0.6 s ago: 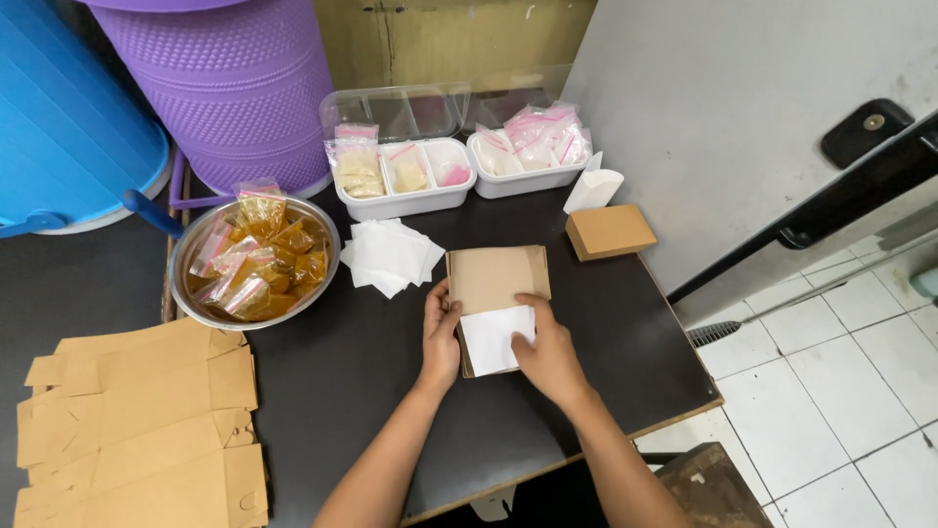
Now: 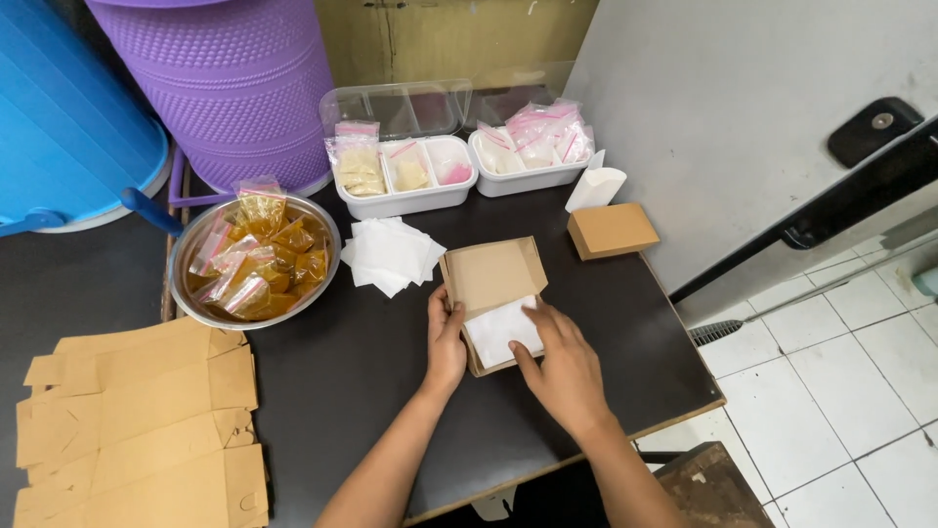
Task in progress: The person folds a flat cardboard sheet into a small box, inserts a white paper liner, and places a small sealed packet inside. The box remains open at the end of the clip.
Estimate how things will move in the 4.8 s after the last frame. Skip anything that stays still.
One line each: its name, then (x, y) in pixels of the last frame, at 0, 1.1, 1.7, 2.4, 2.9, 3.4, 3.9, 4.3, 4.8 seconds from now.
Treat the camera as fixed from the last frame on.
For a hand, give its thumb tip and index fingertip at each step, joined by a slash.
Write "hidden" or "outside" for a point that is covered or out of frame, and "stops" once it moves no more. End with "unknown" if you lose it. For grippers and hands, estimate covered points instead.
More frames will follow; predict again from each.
open brown cardboard box: (497, 305) (496, 304) (495, 304) (497, 306) (495, 304) (488, 304) (481, 298) (517, 291) (517, 291)
white paper liner: (501, 331) (493, 336) (493, 337) (495, 332) (485, 338) (480, 341) (478, 331) (525, 322) (525, 322)
left hand: (460, 304)/(455, 280) (453, 300)/(454, 281) (453, 299)/(454, 280) (454, 299)/(453, 276) (457, 300)/(447, 276) (449, 306)/(430, 277) (445, 307)/(425, 274) (450, 311)/(430, 273) (545, 239)/(549, 216)
right hand: (513, 343)/(524, 310) (479, 371)/(489, 332) (488, 377)/(499, 351) (469, 386)/(472, 363) (462, 365)/(478, 337) (476, 349)/(481, 321) (490, 332)/(492, 339) (553, 268)/(553, 294) (565, 237)/(565, 237)

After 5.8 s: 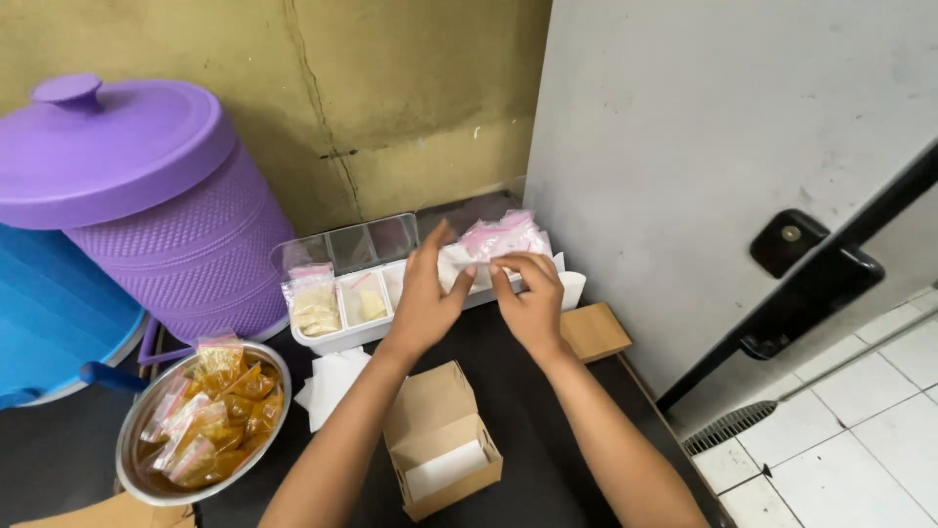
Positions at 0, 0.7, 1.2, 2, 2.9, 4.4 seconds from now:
small clear zip packet of white powder: (472, 271) (464, 349) (468, 357) (464, 353) (450, 355) (471, 359)
left hand: (473, 272)/(445, 223) (451, 333)/(452, 325) (446, 345)/(449, 341) (450, 343)/(451, 336) (427, 335)/(443, 339) (457, 350)/(459, 349)
right hand: (494, 266)/(491, 262) (470, 330)/(467, 325) (494, 318)/(477, 326) (473, 348)/(482, 336) (473, 377)/(488, 368) (466, 350)/(470, 352)

